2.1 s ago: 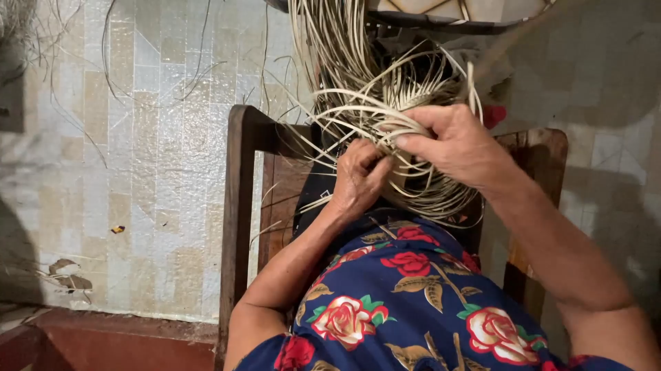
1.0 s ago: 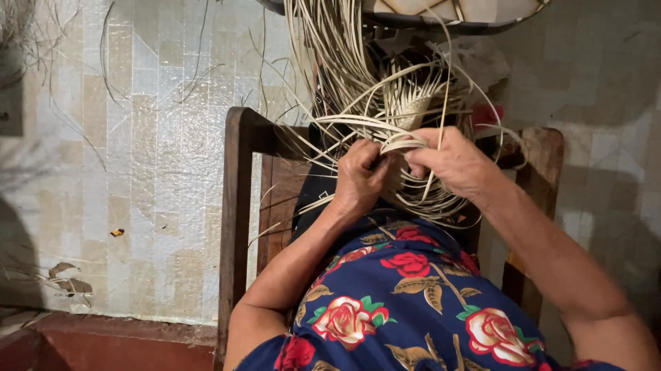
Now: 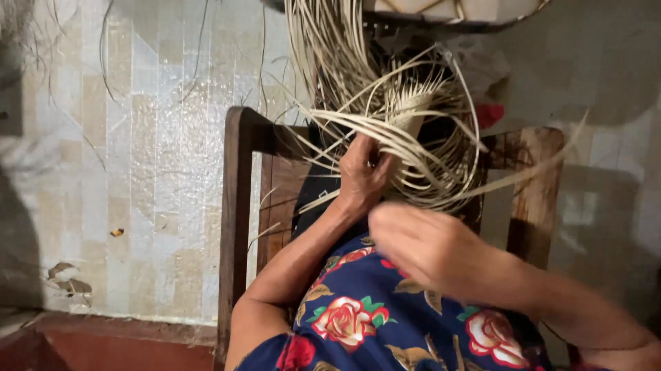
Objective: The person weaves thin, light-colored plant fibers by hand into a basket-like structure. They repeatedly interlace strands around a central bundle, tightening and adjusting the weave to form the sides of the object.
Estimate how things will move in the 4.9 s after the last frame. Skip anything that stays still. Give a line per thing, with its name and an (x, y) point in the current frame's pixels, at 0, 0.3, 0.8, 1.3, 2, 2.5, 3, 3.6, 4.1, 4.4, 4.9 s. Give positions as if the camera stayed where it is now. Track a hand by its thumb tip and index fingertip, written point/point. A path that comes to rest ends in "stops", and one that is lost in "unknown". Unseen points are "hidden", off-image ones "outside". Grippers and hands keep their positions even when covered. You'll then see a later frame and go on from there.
partly woven straw basket with loose fibers: (403, 128) (400, 134) (400, 138) (399, 139) (390, 148) (391, 147) (392, 149) (395, 145) (405, 130) (396, 132) (405, 136)
left hand: (387, 149)/(380, 150) (376, 132)/(375, 124) (298, 91)/(245, 88) (394, 150)/(390, 143) (388, 146)/(378, 147) (395, 149)/(383, 143) (397, 147)/(384, 149) (395, 140)/(389, 151) (398, 137)/(389, 150) (403, 214)/(401, 218) (387, 156)/(375, 154)
right hand: (391, 238)/(381, 218) (413, 190)/(415, 188) (414, 190)/(414, 191) (406, 188)/(412, 192) (380, 136)/(382, 137) (388, 136)/(393, 141) (392, 129)/(396, 133) (399, 144)/(401, 142) (310, 252)/(307, 251) (415, 142)/(400, 145) (400, 173)/(411, 176)

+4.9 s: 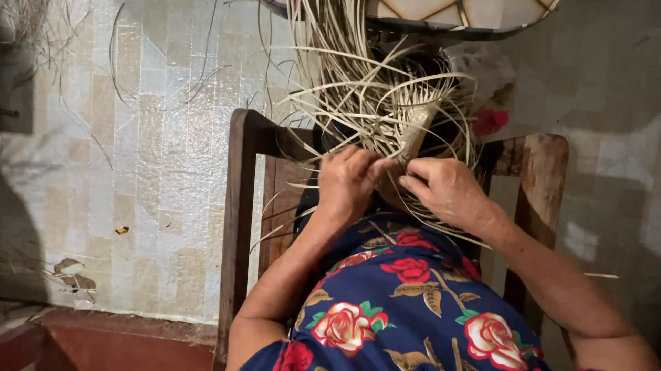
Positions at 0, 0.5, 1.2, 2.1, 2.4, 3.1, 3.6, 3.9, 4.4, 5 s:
left hand: (388, 160)/(376, 158) (384, 169)/(380, 174) (373, 170)/(378, 171) (384, 163)/(382, 167) (388, 165)/(387, 165) (391, 166)/(386, 169) (386, 162)/(386, 165) (382, 159)/(376, 173) (389, 159)/(386, 164) (394, 164)/(388, 168)
right hand: (401, 178)/(412, 180) (391, 171)/(395, 163) (371, 159)/(376, 156) (392, 168)/(400, 165) (398, 181)/(401, 179) (389, 158)/(382, 151) (389, 163)/(386, 150) (389, 178)/(391, 172) (402, 177)/(411, 175) (398, 159)/(388, 148)

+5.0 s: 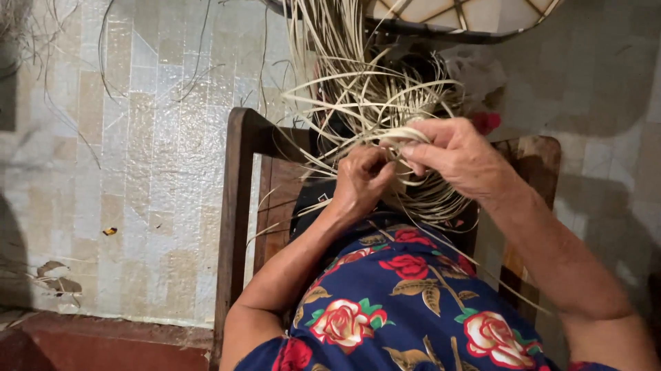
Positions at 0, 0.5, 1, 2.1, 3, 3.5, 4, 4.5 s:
left hand: (394, 165)/(387, 169) (387, 158)/(388, 165) (390, 155)/(386, 159) (397, 159)/(393, 164) (396, 153)/(390, 160) (376, 137)/(383, 132) (292, 63)/(289, 61) (313, 108)/(281, 102)
right hand: (400, 159)/(389, 148) (396, 179)/(398, 172) (401, 184)/(414, 183) (404, 156)/(406, 133) (516, 150)/(571, 104) (431, 196)/(424, 202) (427, 192)/(433, 192) (451, 168)/(447, 157)

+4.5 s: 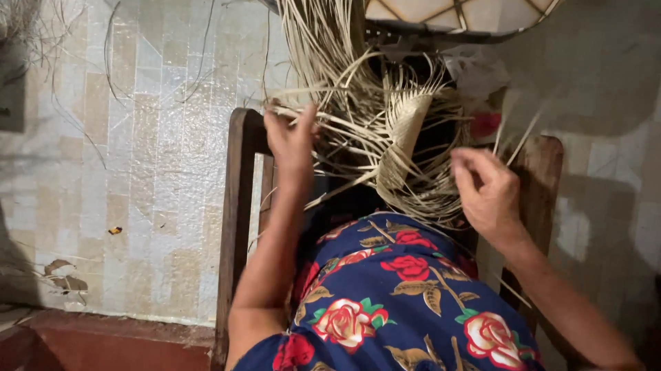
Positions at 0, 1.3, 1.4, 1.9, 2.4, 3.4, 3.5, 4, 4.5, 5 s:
left hand: (314, 111)/(283, 105) (390, 148)/(377, 153) (389, 146)/(378, 155) (380, 153)/(371, 162) (181, 164)/(126, 166) (375, 164)/(370, 164) (372, 165)/(369, 168) (370, 169)/(374, 170) (378, 166)/(378, 169) (383, 159)/(384, 163)
right hand: (452, 171)/(448, 160) (386, 146)/(376, 136) (386, 147)/(383, 141) (351, 204)/(349, 208) (368, 201)/(364, 189) (384, 183)/(399, 178) (385, 183)/(398, 176) (364, 158)/(371, 154) (362, 148)/(370, 150) (395, 179)/(398, 178)

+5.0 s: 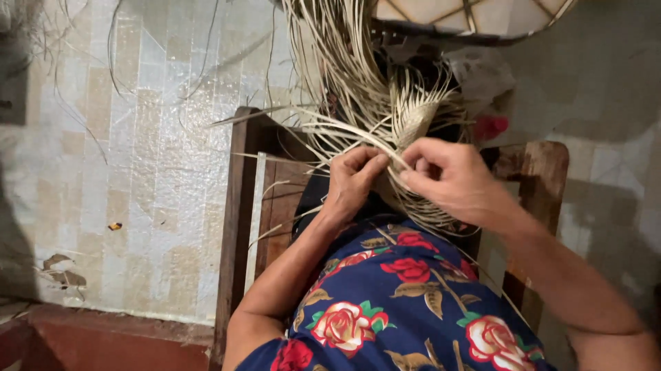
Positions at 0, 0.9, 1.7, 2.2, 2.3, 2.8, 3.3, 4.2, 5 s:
left hand: (388, 158)/(389, 162) (394, 162)/(387, 162) (391, 156)/(390, 156) (390, 158)/(391, 160) (396, 158)/(396, 159) (398, 160)/(397, 159) (396, 159)/(395, 162) (404, 155)/(396, 160) (398, 152)/(394, 159)
right hand: (401, 178)/(403, 178) (400, 155)/(388, 152) (392, 167)/(396, 157) (392, 179)/(398, 172) (394, 185)/(403, 181) (411, 176)/(412, 176) (399, 152)/(392, 143) (418, 169)/(420, 166) (408, 149)/(403, 141)

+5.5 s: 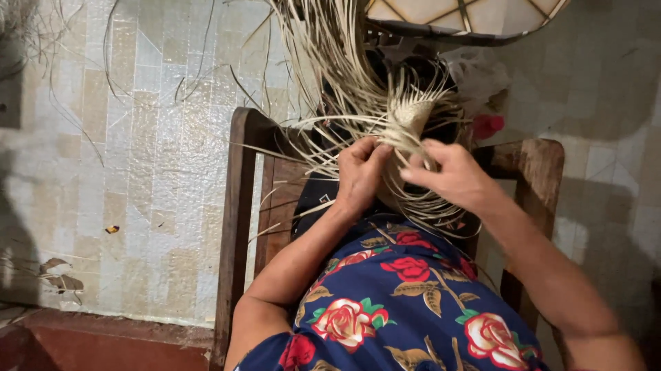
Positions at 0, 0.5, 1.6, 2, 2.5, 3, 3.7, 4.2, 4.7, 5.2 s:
left hand: (394, 148)/(394, 152) (403, 150)/(396, 146) (406, 152)/(395, 153) (404, 146)/(391, 149) (394, 142)/(388, 153) (354, 169)/(353, 179) (280, 209)/(283, 195) (123, 152)/(65, 151) (385, 152)/(377, 149) (382, 170)/(379, 169)
right hand: (407, 170)/(414, 168) (407, 187)/(410, 161) (410, 192)/(415, 195) (400, 151)/(390, 134) (370, 176)/(372, 178) (363, 220)/(363, 221) (384, 214)/(379, 212) (419, 177)/(411, 155) (396, 176)/(402, 176) (384, 182)/(390, 181)

